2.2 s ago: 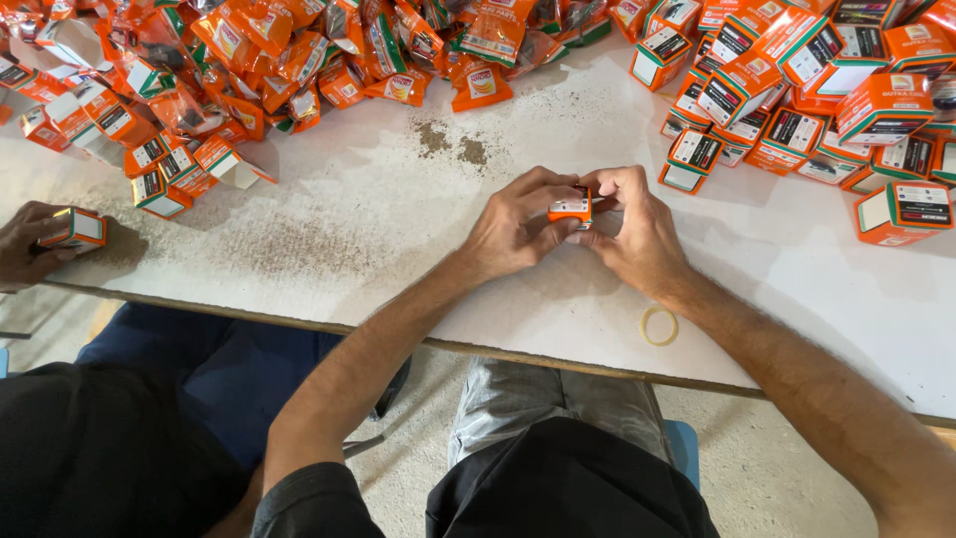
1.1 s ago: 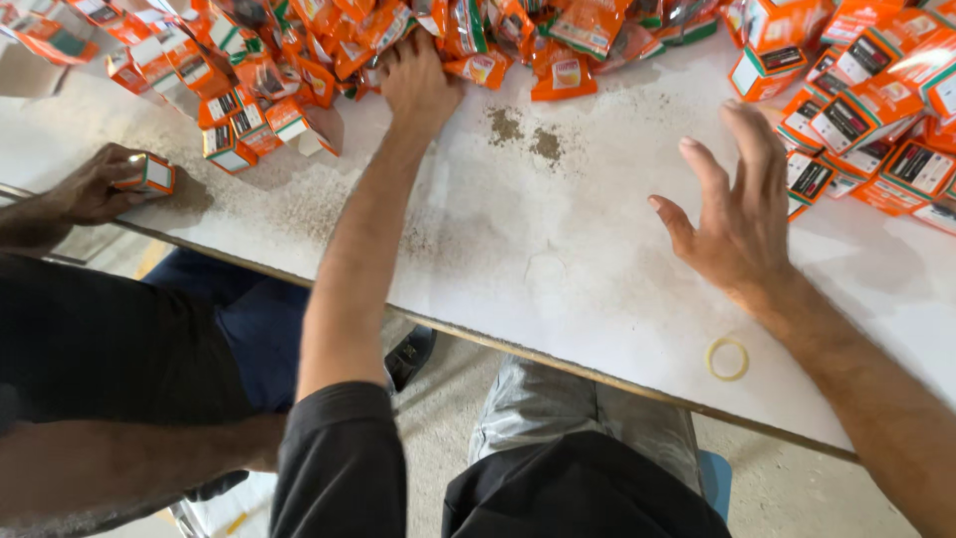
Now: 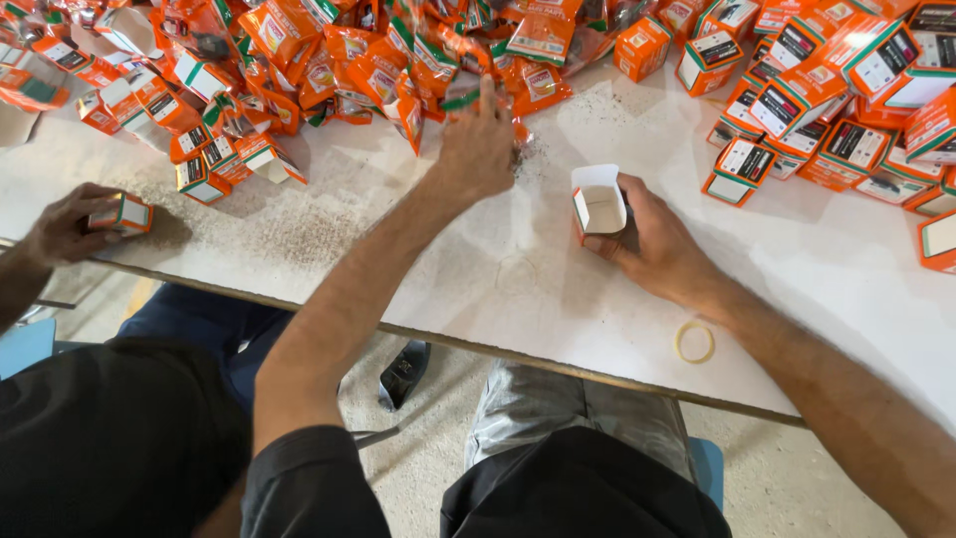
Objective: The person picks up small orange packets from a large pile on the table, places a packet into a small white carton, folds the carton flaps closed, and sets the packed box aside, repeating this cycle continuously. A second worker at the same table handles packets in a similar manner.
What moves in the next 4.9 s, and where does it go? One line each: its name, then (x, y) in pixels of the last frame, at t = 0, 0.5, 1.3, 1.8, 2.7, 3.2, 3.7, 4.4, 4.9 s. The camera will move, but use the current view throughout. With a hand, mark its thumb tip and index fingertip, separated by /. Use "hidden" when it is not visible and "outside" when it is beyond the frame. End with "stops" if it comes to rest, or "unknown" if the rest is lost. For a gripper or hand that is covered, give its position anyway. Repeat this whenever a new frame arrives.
small orange and white carton: (599, 208) (605, 228) (598, 213) (589, 212) (594, 216) (603, 213) hidden hidden hidden
small orange and white carton: (121, 215) (121, 215) (121, 215) (121, 215) (121, 215) (121, 215) (319, 214) (876, 27) (900, 11)
small orange and white carton: (266, 155) (266, 155) (266, 155) (266, 155) (266, 155) (266, 155) (266, 155) (282, 160) (631, 190)
orange plastic packet: (475, 93) (582, 208) (590, 219) (592, 219) hidden hidden hidden hidden hidden
left hand: (498, 154)/(495, 105) (574, 227)/(565, 194) (599, 208)/(585, 180) (574, 205)/(583, 201) (594, 237)/(597, 218) (583, 255)/(590, 230) (354, 219)/(328, 192) (296, 168)/(293, 152) (537, 140)/(565, 105)
right hand: (586, 244)/(601, 184) (597, 262)/(607, 216) (590, 255)/(604, 198) (596, 248)/(602, 198) (604, 245)/(624, 196) (615, 242)/(614, 221) (618, 197)/(663, 119) (659, 145)/(691, 58) (610, 225)/(628, 163)

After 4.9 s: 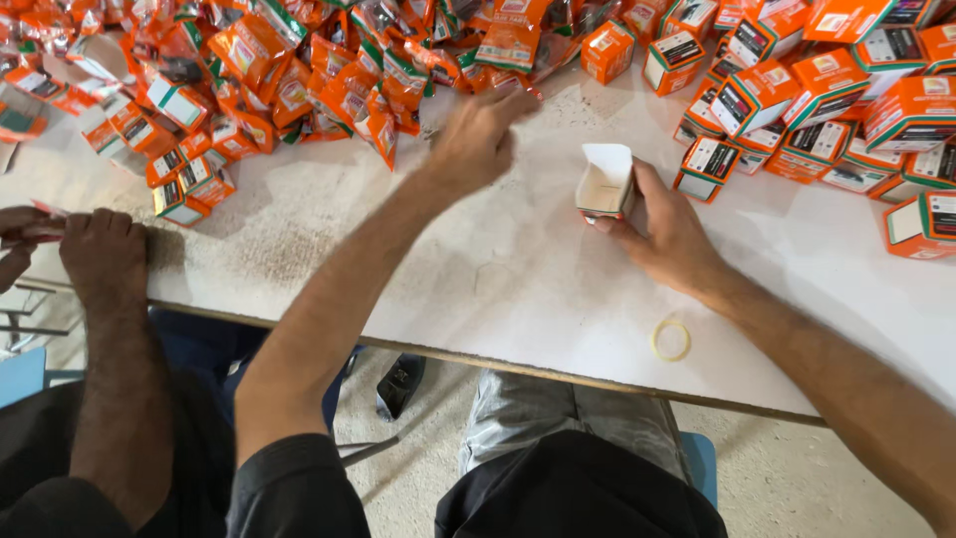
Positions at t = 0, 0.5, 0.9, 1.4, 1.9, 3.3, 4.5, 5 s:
small orange and white carton: (605, 190) (602, 198) (596, 192) (580, 191) (576, 199) (584, 212) hidden hidden
orange plastic packet: (512, 93) (537, 142) (538, 179) (578, 207) (573, 192) hidden hidden hidden
left hand: (514, 144)/(539, 108) (514, 168)/(540, 136) (528, 194)/(542, 164) (578, 226)/(581, 187) (578, 195)/(563, 175) (574, 232)/(578, 212) (393, 85)/(331, 48) (318, 91)/(283, 72)
right hand: (589, 225)/(603, 162) (598, 229)/(611, 178) (591, 229)/(612, 170) (582, 240)/(592, 185) (575, 237)/(600, 174) (581, 237)/(591, 198) (610, 225)/(599, 179) (620, 227)/(612, 180)

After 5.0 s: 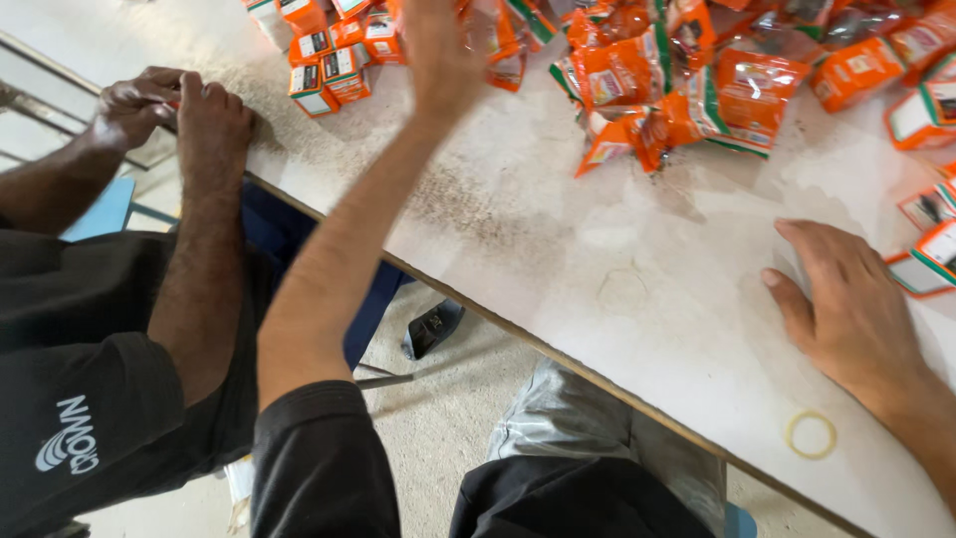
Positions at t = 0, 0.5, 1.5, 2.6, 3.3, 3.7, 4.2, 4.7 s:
small orange and white carton: hidden hidden (770, 260) (721, 256) (719, 252) (712, 249) (709, 255) (719, 260)
orange plastic packet: (612, 142) (612, 142) (614, 123) (724, 267) (709, 248) (704, 243) hidden hidden
right hand: (773, 279)/(790, 225) (770, 286)/(786, 252) (733, 287)/(793, 242) (710, 302)/(734, 246) (699, 293)/(743, 236) (707, 293)/(736, 239) (708, 290)/(738, 262) (707, 288)/(762, 251)

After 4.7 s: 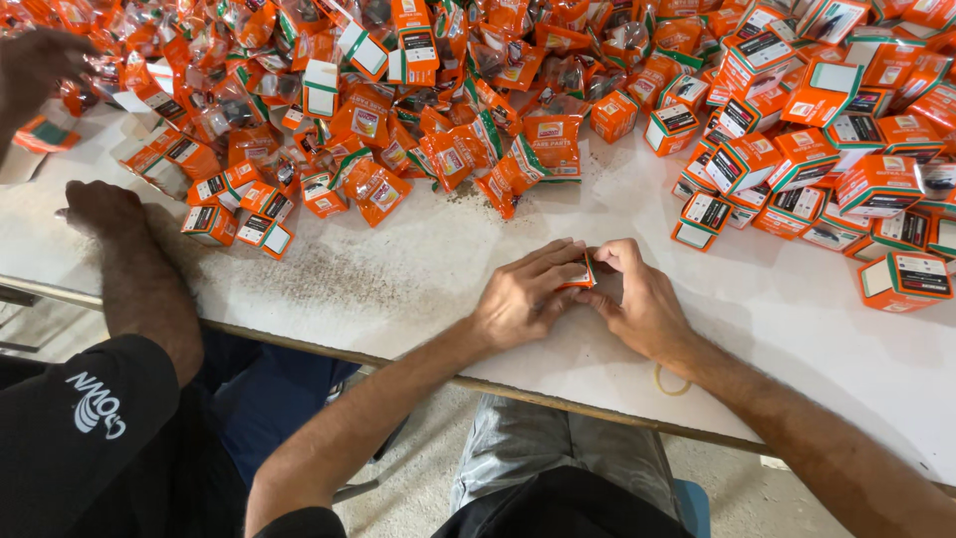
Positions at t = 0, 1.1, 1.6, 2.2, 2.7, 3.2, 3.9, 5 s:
small orange and white carton: (577, 271) (709, 97) hidden hidden hidden hidden hidden hidden
small orange and white carton: (320, 87) (320, 87) (529, 212) (581, 257) (578, 257) (573, 249) (570, 255) (572, 266)
orange plastic packet: (509, 176) (509, 176) (509, 176) (523, 205) (583, 257) (580, 259) (571, 255) hidden
left hand: (568, 298)/(581, 268) (407, 127)/(388, 85) (525, 221)/(526, 193) (527, 231)/(522, 196) (578, 290)/(581, 242) (584, 260)/(582, 238) (579, 253)/(579, 233) (568, 288)/(578, 261)
right hand: (580, 296)/(605, 255) (654, 176)/(719, 109) (559, 285)/(589, 210) (580, 289)/(601, 243) (576, 293)/(584, 249) (571, 291)/(578, 239) (556, 318)/(606, 234) (578, 291)/(606, 254)

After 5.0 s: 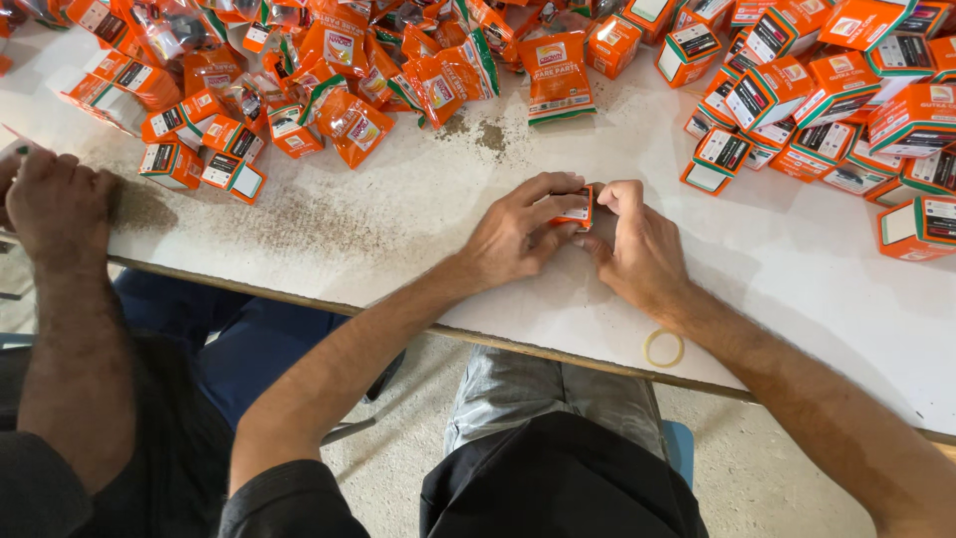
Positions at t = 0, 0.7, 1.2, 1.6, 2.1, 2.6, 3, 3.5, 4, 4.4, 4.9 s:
small orange and white carton: (572, 209) (612, 157) hidden hidden hidden hidden hidden hidden hidden hidden hidden
small orange and white carton: hidden hidden hidden (642, 172) (619, 185) (595, 195) (595, 187) (593, 192) (594, 193) (587, 194) (586, 198)
orange plastic packet: (556, 76) (556, 76) (556, 76) (553, 60) (569, 144) (591, 198) (595, 191) (591, 194) (592, 194) (587, 196) (580, 199)
left hand: (566, 233)/(578, 203) (524, 208)/(539, 153) unknown
right hand: (577, 237)/(609, 196) (632, 182)/(632, 164) (587, 199)/(614, 143) (607, 197)/(649, 146) (603, 220)/(630, 166) (592, 237)/(610, 188) (593, 236)/(610, 178) (588, 233)/(608, 180) (586, 234)/(611, 174) (589, 233)/(609, 175) (588, 235)/(596, 197)

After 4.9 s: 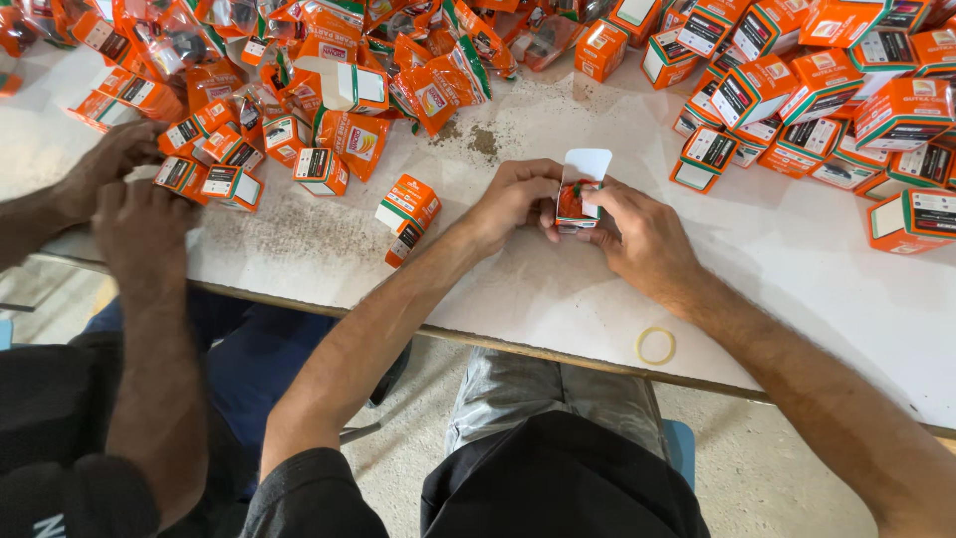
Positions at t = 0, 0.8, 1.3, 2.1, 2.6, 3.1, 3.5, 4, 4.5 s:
small orange and white carton: (580, 199) (580, 209) (614, 160) hidden hidden hidden hidden hidden hidden
small orange and white carton: (408, 208) (408, 208) (408, 208) (576, 187) (582, 199) (572, 183) (569, 189) (568, 200) (569, 207)
orange plastic packet: (444, 88) (444, 88) (444, 88) (472, 94) (562, 196) (573, 186) (567, 193) (564, 201) hidden
left hand: (559, 185)/(577, 187) (575, 227)/(586, 205) (489, 241)/(483, 197) (484, 124)/(481, 80) (546, 220)/(551, 183) (577, 203)/(582, 181) (567, 186)/(565, 162) (551, 190)/(563, 191) (559, 228)/(569, 196)
right hand: (582, 235)/(588, 197) (582, 234)/(604, 189) (628, 193)/(635, 171) (573, 221)/(591, 166) (575, 235)/(586, 194) (570, 239)/(580, 191) (568, 235)/(593, 179) (582, 236)/(572, 192) (576, 233)/(593, 187)

